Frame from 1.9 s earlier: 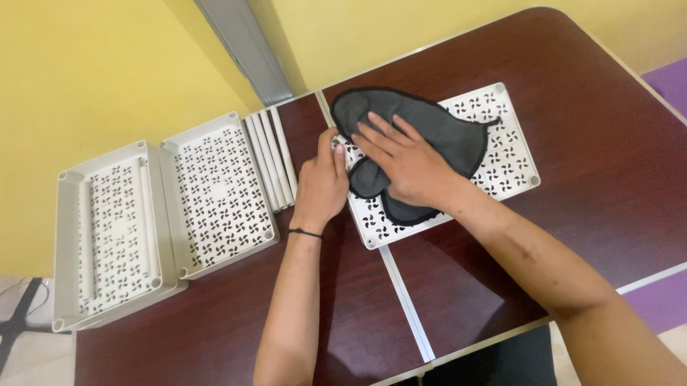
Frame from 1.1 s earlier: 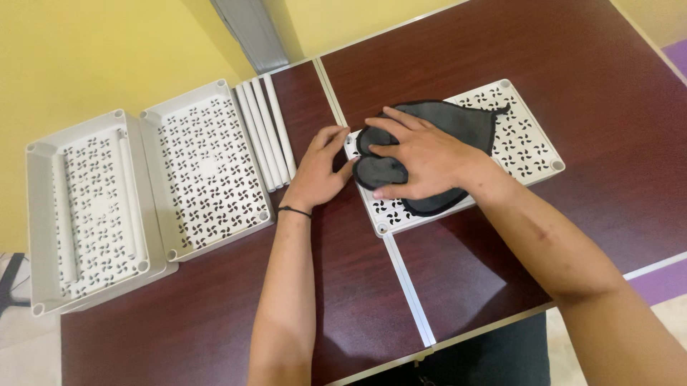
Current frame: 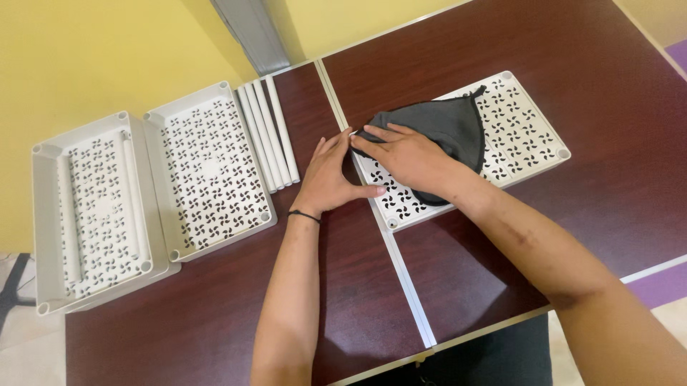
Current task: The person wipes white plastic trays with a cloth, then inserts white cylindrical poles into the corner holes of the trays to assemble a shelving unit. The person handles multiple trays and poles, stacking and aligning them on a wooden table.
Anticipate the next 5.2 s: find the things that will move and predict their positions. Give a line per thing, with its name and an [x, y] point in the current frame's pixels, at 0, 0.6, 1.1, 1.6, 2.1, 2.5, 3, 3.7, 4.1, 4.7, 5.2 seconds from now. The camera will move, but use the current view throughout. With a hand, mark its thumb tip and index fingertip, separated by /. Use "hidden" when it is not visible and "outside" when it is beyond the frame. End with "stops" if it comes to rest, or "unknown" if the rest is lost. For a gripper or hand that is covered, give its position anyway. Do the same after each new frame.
dark gray cleaning cloth: [432, 142] [434, 142] [443, 142] [461, 141] [445, 138] [463, 134] [475, 123] [491, 118] [477, 138] [484, 128] [491, 132]
left hand: [384, 197]/[350, 130] [385, 185]/[349, 118] [391, 184]/[351, 118] [391, 183]/[352, 121] [389, 184]/[355, 120] [411, 186]/[364, 121] [415, 193]/[365, 124] [413, 193]/[365, 125] [409, 204]/[366, 125] [404, 208]/[369, 122] [404, 208]/[369, 123]
right hand: [388, 161]/[357, 138] [382, 170]/[366, 127] [389, 154]/[377, 115] [405, 142]/[401, 106] [415, 152]/[381, 123] [410, 132]/[402, 105] [431, 101]/[428, 80] [437, 104]/[439, 81] [446, 113]/[434, 98] [466, 134]/[426, 119] [449, 129]/[455, 128]

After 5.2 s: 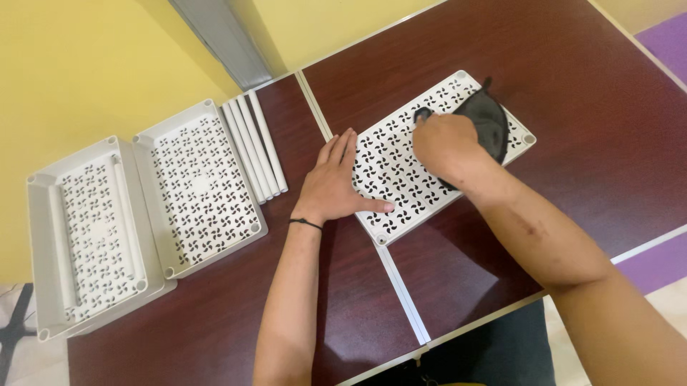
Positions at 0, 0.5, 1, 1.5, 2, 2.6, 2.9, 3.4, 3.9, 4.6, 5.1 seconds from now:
dark gray cleaning cloth: [470, 134] [481, 126] [473, 118] [429, 129] [418, 133] [421, 128] [421, 129] [429, 119] [431, 115] [440, 113] [439, 110]
white perforated plastic tray: [434, 155] [432, 156] [432, 150] [421, 151] [423, 147] [425, 141] [427, 141] [424, 138] [424, 138] [425, 143] [418, 137]
left hand: [390, 214]/[350, 133] [391, 212]/[349, 134] [369, 218]/[346, 134] [359, 215]/[343, 141] [363, 211]/[343, 139] [369, 211]/[343, 134] [372, 210]/[341, 132] [373, 204]/[338, 129] [373, 204]/[338, 129] [359, 157]/[335, 133] [377, 161]/[349, 129]
right hand: [429, 134]/[436, 132] [444, 125]/[448, 122] [419, 131]/[407, 108] [391, 175]/[348, 166] [388, 186]/[352, 187] [395, 187]/[369, 179] [388, 198]/[360, 186] [395, 186]/[364, 168] [384, 166]/[365, 139] [408, 163]/[377, 141] [404, 163]/[388, 144]

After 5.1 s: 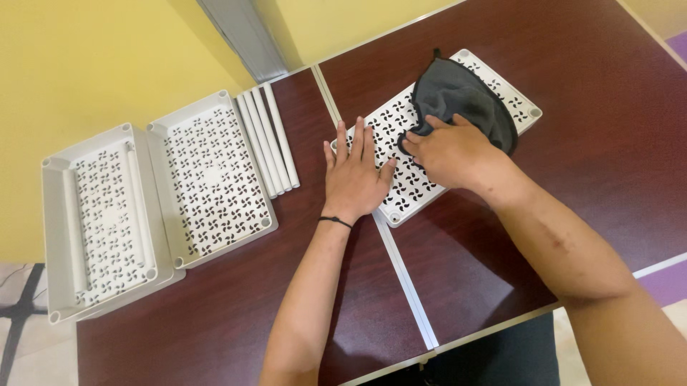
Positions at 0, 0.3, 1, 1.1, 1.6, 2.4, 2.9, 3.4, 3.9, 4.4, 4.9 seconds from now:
dark gray cleaning cloth: [459, 109] [456, 106] [469, 94] [473, 93] [488, 89] [488, 81] [490, 76] [502, 84] [504, 79] [510, 83] [514, 85]
right hand: [420, 162]/[405, 143] [397, 153]/[385, 126] [421, 150]/[398, 136] [432, 132]/[411, 111] [434, 148]/[416, 130] [424, 113]/[427, 102] [411, 107]/[411, 105] [454, 78]/[454, 68] [457, 81]/[484, 45] [470, 72]/[491, 72] [480, 63]/[491, 63]

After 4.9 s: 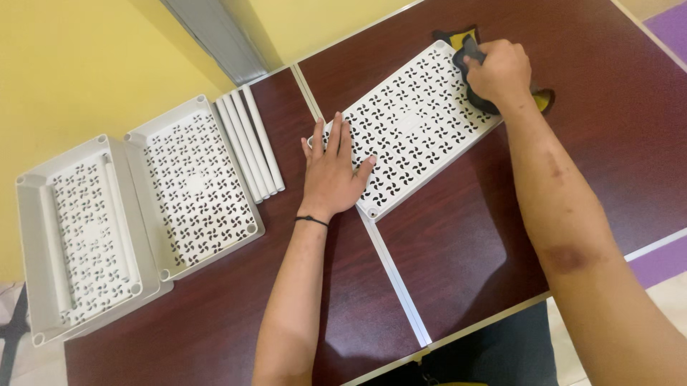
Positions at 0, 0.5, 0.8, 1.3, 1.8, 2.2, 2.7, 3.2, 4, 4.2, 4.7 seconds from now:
dark gray cleaning cloth: [489, 75] [474, 77] [473, 80] [490, 77] [454, 112] [440, 125] [441, 126] [449, 127] [457, 139] [463, 136] [469, 132]
left hand: [371, 159]/[343, 123] [373, 160]/[342, 125] [373, 161]/[343, 125] [380, 164]/[346, 119] [384, 202]/[347, 124] [382, 203]/[345, 122] [384, 205]/[346, 124] [385, 204]/[345, 124] [387, 200]/[345, 126] [387, 196]/[345, 125] [386, 193]/[345, 125]
right hand: [455, 55]/[466, 54] [409, 74]/[460, 32] [412, 89]/[462, 40] [455, 52]/[467, 53] [379, 148]/[389, 133] [388, 175]/[378, 150] [397, 165]/[384, 150] [386, 151]/[396, 118] [394, 127]/[414, 129] [417, 115]/[424, 114] [401, 137]/[396, 106]

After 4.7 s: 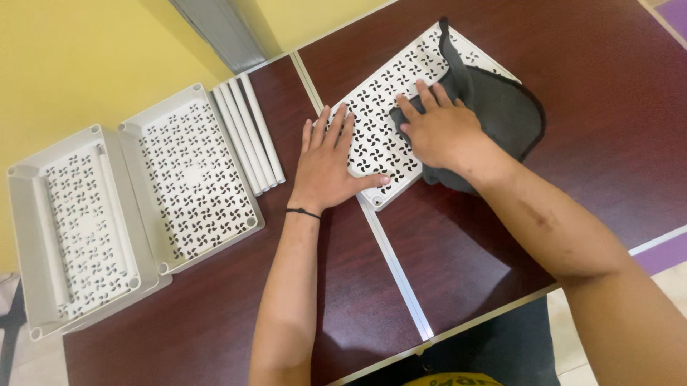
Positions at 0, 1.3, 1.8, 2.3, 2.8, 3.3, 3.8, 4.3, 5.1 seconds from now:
dark gray cleaning cloth: [474, 123] [486, 94] [494, 87] [477, 101] [424, 164] [417, 168] [410, 166] [415, 160] [423, 166]
white perforated plastic tray: [419, 112] [402, 104] [404, 101] [405, 101] [411, 108] stops
left hand: [389, 185]/[347, 114] [385, 182]/[341, 113] [388, 183]/[347, 111] [386, 187]/[345, 110] [374, 201]/[336, 107] stops
right hand: [404, 128]/[399, 95] [443, 76]/[437, 41] [471, 63]/[465, 31] [453, 65]/[454, 55] [411, 137]/[386, 130] [377, 185]/[357, 168] [363, 187]/[339, 154] [377, 177]/[354, 153] [387, 162]/[368, 142]

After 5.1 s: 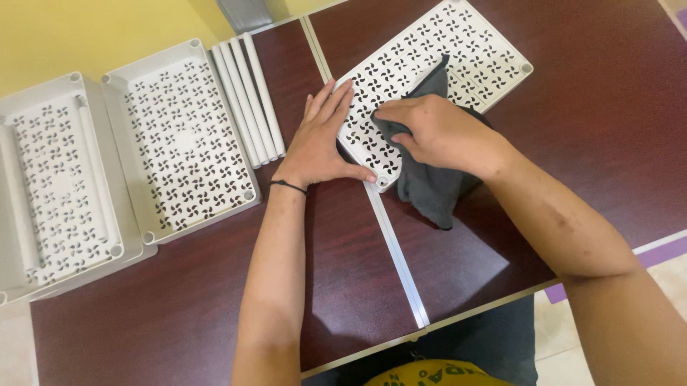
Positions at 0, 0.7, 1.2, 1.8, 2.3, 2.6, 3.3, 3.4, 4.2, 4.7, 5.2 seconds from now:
dark gray cleaning cloth: [434, 153] [427, 157] [433, 169] [437, 174] [440, 165] [444, 153] [440, 162] [440, 161] [455, 169] stops
white perforated plastic tray: [426, 90] [425, 94] [421, 87] [419, 85] [418, 79] [414, 69] stops
left hand: [372, 185]/[351, 91] [373, 186]/[351, 93] [370, 181]/[366, 108] [371, 167]/[368, 104] [372, 145]/[366, 103] [361, 124]/[356, 96] [374, 175]/[353, 96] [376, 174]/[353, 95] [378, 173]/[352, 95] [385, 158]/[347, 96] [383, 160]/[358, 95]
right hand: [397, 146]/[379, 123] [369, 161]/[349, 143] [393, 158]/[374, 127] [403, 149]/[384, 121] [429, 134]/[403, 106] [425, 113]/[393, 93] [421, 141]/[401, 96] [424, 145]/[402, 101] [417, 161]/[403, 113] [422, 158]/[412, 112] [410, 146]/[407, 108]

